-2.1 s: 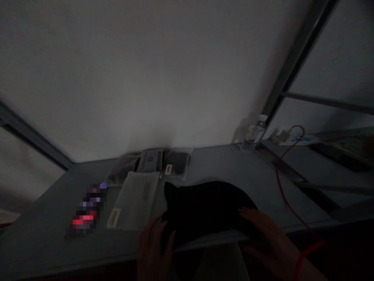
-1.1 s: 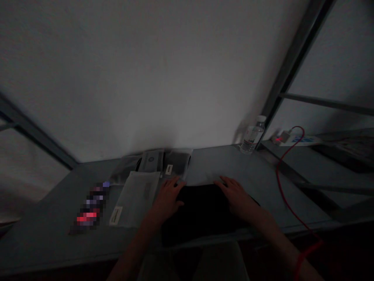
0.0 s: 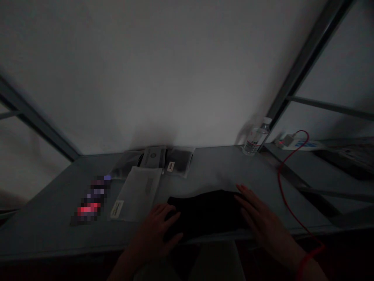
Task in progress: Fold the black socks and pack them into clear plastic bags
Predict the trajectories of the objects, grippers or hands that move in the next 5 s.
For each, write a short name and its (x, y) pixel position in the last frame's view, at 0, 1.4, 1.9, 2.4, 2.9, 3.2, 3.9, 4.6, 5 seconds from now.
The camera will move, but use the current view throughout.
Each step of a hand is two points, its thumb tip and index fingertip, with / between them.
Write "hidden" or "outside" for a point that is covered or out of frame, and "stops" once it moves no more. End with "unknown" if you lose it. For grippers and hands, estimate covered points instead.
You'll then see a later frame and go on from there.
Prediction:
black sock: (207, 214) (216, 201) (216, 206) (218, 212) (216, 204) (216, 202) (216, 203) (221, 217) (213, 209)
left hand: (177, 232)/(182, 216) (215, 246)/(223, 236) (216, 249)/(223, 234) (210, 245)/(222, 229) (209, 209)/(200, 203) (207, 203)/(202, 196) (205, 212)/(209, 201) (207, 219)/(200, 211) (204, 206)/(195, 209)
right hand: (243, 212)/(232, 197) (221, 221)/(207, 210) (241, 252)/(226, 231) (243, 233)/(232, 226) (228, 201)/(233, 206) (230, 199)/(236, 203) (223, 232)/(223, 199) (229, 210)/(228, 206) (216, 201)/(220, 188)

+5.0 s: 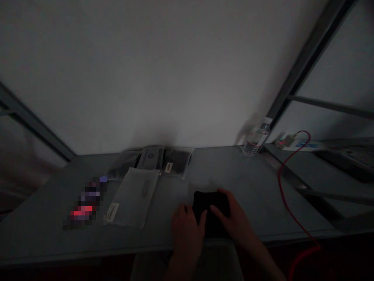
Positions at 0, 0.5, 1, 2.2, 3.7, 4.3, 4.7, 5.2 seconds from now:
black sock: (212, 212) (206, 221) (215, 162) (218, 162) (213, 175) (214, 176) (216, 176) (218, 169)
clear plastic bag with label: (134, 197) (134, 197) (134, 195) (196, 161) (185, 170) (186, 167) (188, 167) (196, 156)
left hand: (202, 209)/(193, 211) (190, 203)/(189, 199) (149, 198)/(148, 203) (201, 162)/(201, 169) (196, 162)/(198, 166) (198, 159)/(200, 168) (205, 163)/(206, 170) (206, 166)/(203, 167)
right hand: (215, 203)/(218, 190) (204, 216)/(201, 210) (215, 160)/(215, 157) (217, 162)/(218, 156) (211, 172)/(209, 163) (210, 168)/(210, 170) (210, 167)/(208, 157) (218, 160)/(215, 159)

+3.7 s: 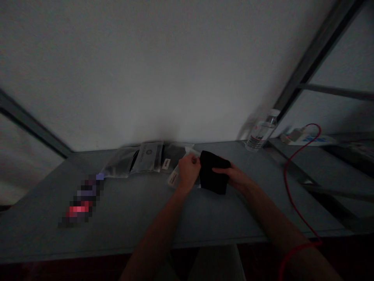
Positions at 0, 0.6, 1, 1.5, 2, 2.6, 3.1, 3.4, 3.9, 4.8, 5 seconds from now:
black sock: (214, 173) (215, 174) (217, 174) (220, 166) (220, 169) (216, 164) (213, 165) (212, 166) (216, 168) (216, 173) (215, 173)
clear plastic bag with label: (185, 168) (185, 164) (187, 164) (196, 153) (199, 157) (202, 158) (211, 163) (212, 170) (215, 171) (217, 176) (217, 175)
left hand: (196, 159)/(198, 163) (198, 156)/(200, 166) (205, 161)/(206, 168) (206, 163)/(204, 164) (213, 168)/(212, 170) (217, 170)/(216, 171) (229, 180)/(226, 179) (230, 183)/(227, 183) (203, 157)/(199, 157) (216, 166)/(208, 159) (217, 168)/(208, 158)
right hand: (212, 170)/(210, 160) (210, 166)/(211, 168) (211, 164)/(209, 154) (219, 157)/(216, 156) (217, 160)/(216, 160) (217, 163)/(217, 164) unknown

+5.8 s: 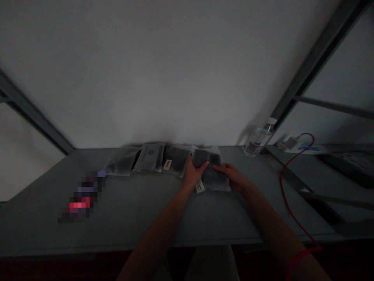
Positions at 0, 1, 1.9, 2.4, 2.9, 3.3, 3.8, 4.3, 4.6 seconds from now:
black sock: (210, 169) (208, 164) (225, 158) (227, 156) stops
clear plastic bag with label: (210, 169) (208, 164) (225, 160) (228, 157) stops
black sock: (178, 158) (178, 158) (178, 156) (192, 162) (201, 176) (203, 176) (204, 176) (207, 179) (202, 179)
clear plastic bag with label: (178, 159) (178, 159) (179, 157) (192, 164) (201, 173) (204, 176) (205, 176) (195, 173) (167, 161)
right hand: (213, 166)/(211, 166) (217, 158)/(218, 162) (215, 164)/(215, 159) (207, 171)/(206, 167) (207, 173)/(207, 167) (205, 172)/(208, 165) (208, 174)/(207, 165) (211, 171)/(209, 165) (208, 172)/(207, 164)

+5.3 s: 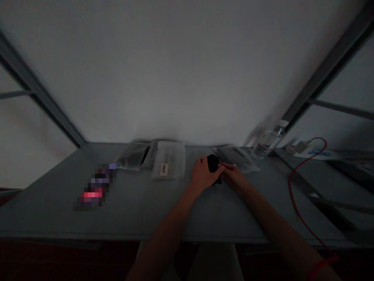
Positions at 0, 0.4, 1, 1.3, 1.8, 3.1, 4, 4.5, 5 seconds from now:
black sock: (213, 166) (211, 169) (208, 189) (209, 187) (200, 199) (200, 208) (198, 209) (196, 224) (197, 224)
left hand: (222, 168)/(209, 161) (198, 157)/(201, 158) (190, 207)/(190, 197) (207, 197)/(202, 180) (179, 231)/(194, 220) (161, 186)/(160, 179) (167, 219)/(171, 224) (145, 254)/(162, 248) (148, 250)/(158, 247)
right hand: (217, 167)/(214, 166) (217, 169)/(219, 159) (216, 163)/(220, 156) (211, 170)/(211, 170) (211, 174)/(212, 171) (216, 169)/(218, 168) (222, 240)/(217, 232) (248, 265)/(233, 248) (254, 265)/(243, 253)

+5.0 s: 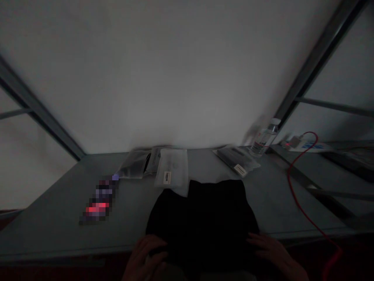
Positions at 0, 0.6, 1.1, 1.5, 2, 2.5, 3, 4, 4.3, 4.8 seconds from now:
black sock: (205, 226) (203, 212) (200, 212) (205, 209) (204, 213) (208, 212) (203, 217) (246, 209) (235, 206) (221, 203)
left hand: (159, 258)/(169, 253) (162, 221)/(161, 217) (167, 205)/(167, 189) (154, 224)/(170, 219) (204, 199)/(209, 176) (196, 204)/(202, 199) (205, 234)/(199, 214) (252, 220)/(247, 206) (226, 200)/(231, 189) (221, 254)/(229, 225)
right hand: (264, 262)/(252, 251) (244, 213)/(251, 204) (228, 203)/(212, 180) (223, 195)/(224, 176) (236, 196)/(225, 193) (245, 201)/(234, 196) (223, 241)/(220, 210) unknown

